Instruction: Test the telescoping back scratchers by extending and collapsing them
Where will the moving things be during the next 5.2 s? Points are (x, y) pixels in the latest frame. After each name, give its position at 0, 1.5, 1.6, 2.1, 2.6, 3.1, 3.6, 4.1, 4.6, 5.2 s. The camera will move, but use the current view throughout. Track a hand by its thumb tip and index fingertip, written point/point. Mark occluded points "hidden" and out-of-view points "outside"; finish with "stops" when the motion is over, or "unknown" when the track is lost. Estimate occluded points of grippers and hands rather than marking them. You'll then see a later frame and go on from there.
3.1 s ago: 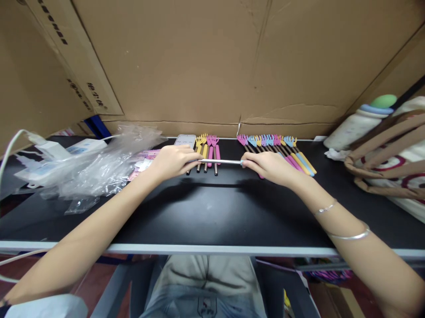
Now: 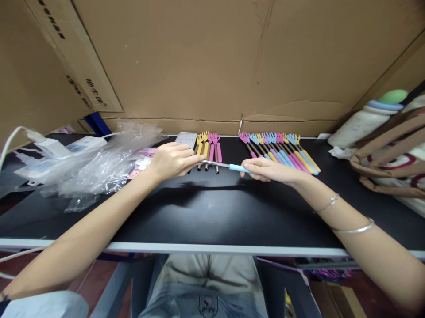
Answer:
blue telescoping back scratcher: (216, 164) (213, 156) (212, 155) (211, 155) (212, 157) (207, 153) (208, 156) (209, 155) (208, 154) (212, 157)
left hand: (201, 161)/(201, 159) (200, 157)/(198, 156) (198, 155)/(195, 153) (197, 155)/(196, 153) (200, 158)/(198, 155) (195, 152)/(192, 151) (196, 155)/(194, 154) (197, 155)/(194, 153) (196, 152)/(193, 151) (202, 158)/(200, 155)
right hand: (243, 166)/(243, 177) (244, 154)/(247, 160) (243, 156)/(245, 158) (246, 155)/(247, 159) (244, 155)/(243, 160) (243, 158)/(245, 159) (244, 159)/(244, 163) (244, 156)/(243, 158) (244, 158)/(242, 160) (247, 151)/(247, 156)

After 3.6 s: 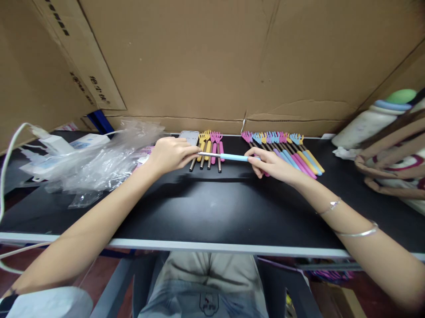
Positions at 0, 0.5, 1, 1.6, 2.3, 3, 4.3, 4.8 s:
blue telescoping back scratcher: (211, 155) (211, 154) (211, 153) (214, 156) (213, 157) (215, 159) (217, 159) (219, 160)
left hand: (199, 154)/(196, 152) (200, 153)/(197, 152) (199, 150)/(196, 150) (204, 157)/(203, 154) (202, 157)/(204, 153) (206, 159)/(208, 157) (210, 159)/(210, 156) (210, 160)/(211, 158)
right hand: (246, 159)/(247, 162) (247, 155)/(246, 157) (247, 158)/(245, 159) (250, 150)/(250, 155) (244, 160)/(249, 164) (245, 157)/(254, 171) (245, 161)/(247, 164) (246, 161)/(247, 165)

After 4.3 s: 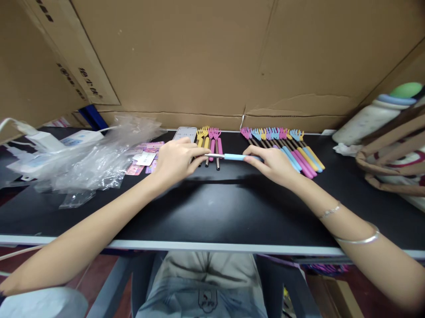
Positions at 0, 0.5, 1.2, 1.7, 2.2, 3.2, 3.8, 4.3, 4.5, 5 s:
blue telescoping back scratcher: (215, 155) (217, 157) (227, 159) (226, 172) (228, 159) (232, 141) (233, 134) (233, 133) (231, 133) (231, 148)
left hand: (208, 156)/(208, 153) (208, 157)/(209, 155) (205, 162)/(211, 156) (216, 173)/(211, 170) (211, 159)/(200, 157) (156, 137)/(144, 140) (127, 128)/(121, 136) (124, 130)/(124, 137) (124, 128)/(129, 130) (172, 143)/(171, 143)
right hand: (244, 157)/(246, 161) (245, 158)/(246, 162) (240, 164)/(241, 160) (229, 176)/(229, 173) (238, 160)/(248, 160) (305, 148)/(313, 150) (333, 146)/(340, 145) (336, 144)/(345, 140) (331, 144)/(334, 136) (290, 151)/(287, 147)

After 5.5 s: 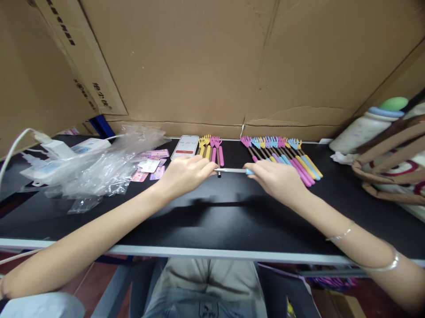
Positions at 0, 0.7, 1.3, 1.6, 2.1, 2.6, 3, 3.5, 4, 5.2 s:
blue telescoping back scratcher: (232, 170) (230, 166) (235, 148) (237, 147) (236, 152) (244, 168) (246, 178) (238, 179) (243, 157) (243, 152)
left hand: (214, 168)/(207, 168) (208, 166)/(197, 164) (139, 141)/(132, 148) (141, 141)/(135, 148) (143, 146)/(140, 150) (204, 168)/(196, 169) (225, 175)/(216, 178) (225, 177)/(218, 178) (177, 153)/(166, 152) (150, 145)/(143, 150)
right hand: (251, 172)/(250, 168) (252, 170)/(258, 168) (326, 156)/(339, 159) (329, 157)/(343, 160) (321, 160)/(327, 161) (269, 168)/(273, 173) (252, 180)/(260, 182) (239, 180)/(242, 179) (296, 160)/(307, 162) (331, 162)/(335, 160)

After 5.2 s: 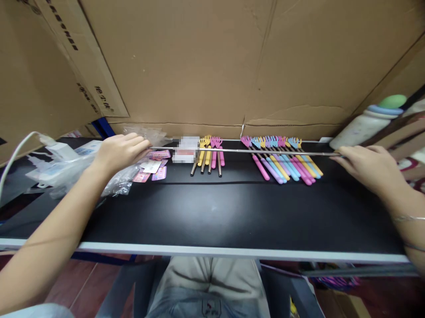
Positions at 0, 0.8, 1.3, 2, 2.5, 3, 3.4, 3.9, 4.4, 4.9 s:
blue telescoping back scratcher: (243, 151) (240, 165) (241, 174) (235, 152) (236, 142) (238, 145) (236, 142) (238, 141) (236, 155) (239, 168)
left hand: (152, 146)/(145, 151) (202, 161)/(199, 167) (229, 172)/(221, 175) (172, 145)/(160, 150) (147, 135)/(135, 140) (149, 140)/(141, 143) (146, 138)/(142, 138) (152, 135)/(151, 139) (190, 150)/(189, 158) (214, 164)/(211, 171)
right hand: (331, 160)/(335, 158) (267, 168)/(275, 170) (244, 175)/(250, 177) (283, 156)/(289, 158) (322, 149)/(328, 151) (326, 151)/(335, 152) (324, 149)/(329, 148) (319, 146)/(322, 147) (271, 156)/(278, 160) (246, 167)/(251, 171)

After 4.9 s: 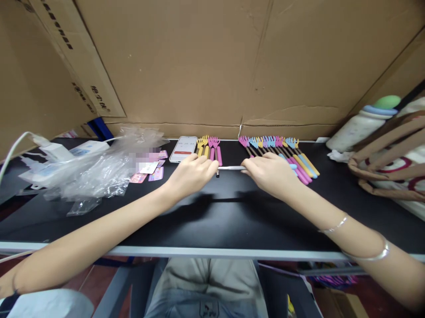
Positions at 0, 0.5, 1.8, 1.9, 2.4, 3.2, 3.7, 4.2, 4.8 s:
blue telescoping back scratcher: (236, 168) (234, 165) (233, 133) (233, 133) (233, 133) (231, 146) (231, 137) (231, 142) (227, 141)
left hand: (211, 164)/(208, 171) (220, 162)/(219, 158) (134, 129)/(133, 136) (128, 127)/(130, 133) (129, 128)/(133, 129) (125, 142)/(125, 134) (119, 119)/(114, 114) (111, 132)/(108, 124) (161, 140)/(153, 121)
right hand: (243, 167)/(249, 171) (238, 168)/(239, 162) (333, 138)/(337, 139) (337, 138)/(341, 138) (332, 139)/(336, 140) (350, 141)/(358, 140) (350, 136)/(356, 137) (351, 140)/(353, 141) (309, 143)/(302, 138)

